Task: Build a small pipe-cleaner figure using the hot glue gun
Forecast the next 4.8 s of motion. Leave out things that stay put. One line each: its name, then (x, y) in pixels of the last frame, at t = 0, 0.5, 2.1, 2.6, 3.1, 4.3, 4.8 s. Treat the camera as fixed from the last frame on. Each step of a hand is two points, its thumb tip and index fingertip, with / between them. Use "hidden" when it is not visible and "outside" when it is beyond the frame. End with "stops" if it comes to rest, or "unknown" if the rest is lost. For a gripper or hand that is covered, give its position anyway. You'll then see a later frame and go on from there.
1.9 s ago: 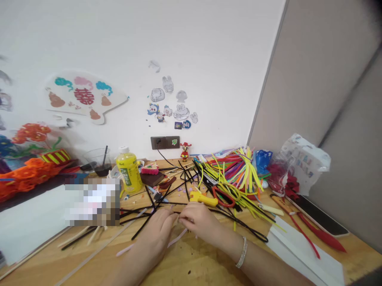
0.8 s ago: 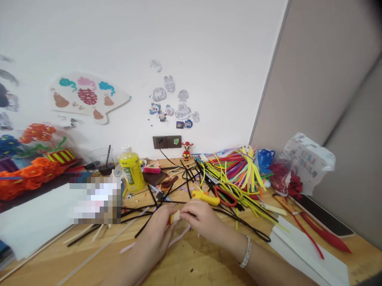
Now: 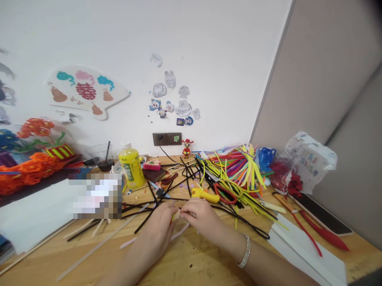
right hand: (179, 214)/(178, 219) (198, 189)/(199, 201) (181, 215)/(176, 215) (178, 217)/(173, 207) (178, 217)/(175, 208) (181, 220)/(183, 210) (180, 212)/(179, 208)

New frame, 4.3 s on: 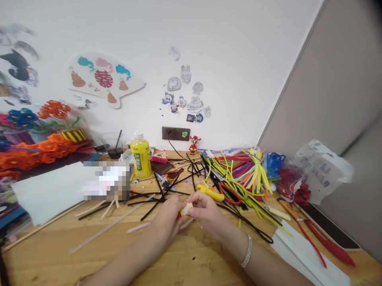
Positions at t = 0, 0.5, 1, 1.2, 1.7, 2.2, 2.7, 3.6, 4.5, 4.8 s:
left hand: (185, 214)/(189, 217) (181, 211)/(185, 204) (184, 214)/(190, 210) (185, 216)/(192, 209) (184, 216)/(191, 210) (181, 213)/(186, 211) (182, 210)/(185, 198) (182, 214)/(192, 203) (183, 212)/(188, 205) unknown
right hand: (189, 212)/(190, 204) (188, 205)/(186, 201) (190, 205)/(185, 205) (191, 206)/(186, 208) (194, 203)/(186, 207) (204, 189)/(199, 197) (188, 209)/(185, 195) (189, 208)/(189, 205) (185, 210)/(185, 206) (186, 212)/(178, 205)

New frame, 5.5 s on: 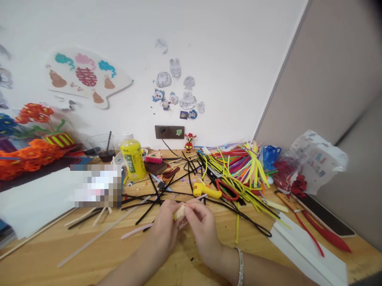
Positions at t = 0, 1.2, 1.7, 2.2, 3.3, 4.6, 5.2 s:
small red, yellow and cream pipe-cleaner figure: (180, 213) (171, 200) (173, 213) (176, 210) (177, 214) (174, 205) (176, 210)
left hand: (181, 213)/(185, 209) (179, 201)/(174, 197) (175, 200)/(178, 204) (181, 208)/(180, 199) (181, 205)/(184, 200) (170, 192)/(181, 198) (177, 204)/(184, 204)
right hand: (186, 207)/(182, 216) (197, 198)/(196, 200) (191, 202)/(187, 207) (179, 215)/(172, 204) (171, 221)/(172, 215) (174, 218)/(172, 196) (174, 217)/(172, 203)

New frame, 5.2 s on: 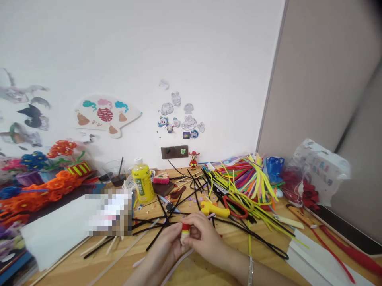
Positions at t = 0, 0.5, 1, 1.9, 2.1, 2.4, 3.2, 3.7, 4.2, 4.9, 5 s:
left hand: (186, 226)/(193, 226) (191, 229)/(196, 229) (192, 232)/(198, 230) (191, 228)/(197, 231) (191, 227)/(195, 234) (189, 227)/(193, 228) (192, 227)/(196, 227) (191, 224)/(195, 226) (195, 233)/(199, 226) (192, 229)/(196, 225) (192, 226)/(197, 224)
right hand: (184, 240)/(181, 225) (183, 240)/(183, 221) (187, 239)/(182, 222) (189, 238)/(183, 216) (191, 236)/(183, 220) (188, 236)/(182, 218) (188, 239)/(182, 222) (185, 241)/(182, 223) (186, 239)/(185, 224) (183, 240)/(185, 224) (181, 243)/(184, 223)

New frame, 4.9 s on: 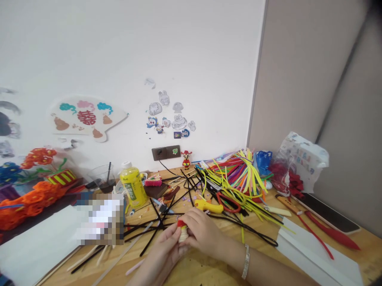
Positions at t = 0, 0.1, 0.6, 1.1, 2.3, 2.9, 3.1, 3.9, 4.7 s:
small red, yellow and cream pipe-cleaner figure: (182, 230) (181, 230) (171, 218) (162, 214) (180, 225) (174, 225) (176, 226) (175, 226) (173, 221)
red pipe cleaner: hidden hidden hidden hidden hidden (226, 164) (226, 164) (228, 173) (222, 209)
left hand: (186, 229)/(190, 224) (185, 226)/(190, 224) (171, 217)/(173, 212) (164, 213)/(162, 204) (182, 237)/(182, 213) (179, 228)/(179, 215) (180, 229)/(179, 217) (179, 228)/(179, 217) (180, 222)/(176, 213)
right hand: (176, 241)/(178, 225) (175, 245)/(178, 224) (190, 219)/(185, 214) (192, 220)/(185, 220) (185, 232)/(180, 217) (238, 179)/(239, 181) (237, 180)/(237, 178) (230, 179)/(224, 177) (196, 222)/(183, 217)

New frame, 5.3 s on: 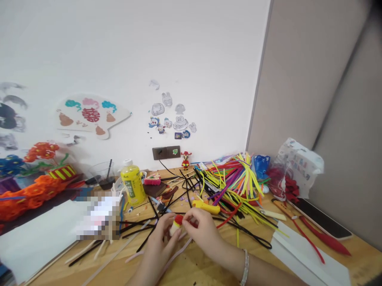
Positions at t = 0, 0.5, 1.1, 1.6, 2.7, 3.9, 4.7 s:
red pipe cleaner: (220, 226) (221, 234) (220, 235) (223, 229) (220, 223) (219, 230) (220, 223)
left hand: (178, 229)/(176, 217) (176, 229)/(177, 217) (175, 233)/(178, 219) (180, 226)/(180, 220) (184, 226)/(180, 224) (177, 227)/(179, 222) (180, 227)/(181, 221)
right hand: (185, 223)/(182, 224) (178, 221)/(175, 219) (175, 226)/(177, 223) (178, 225)/(178, 219) (181, 232)/(179, 220) (176, 227)/(175, 229) (182, 227)/(179, 231)

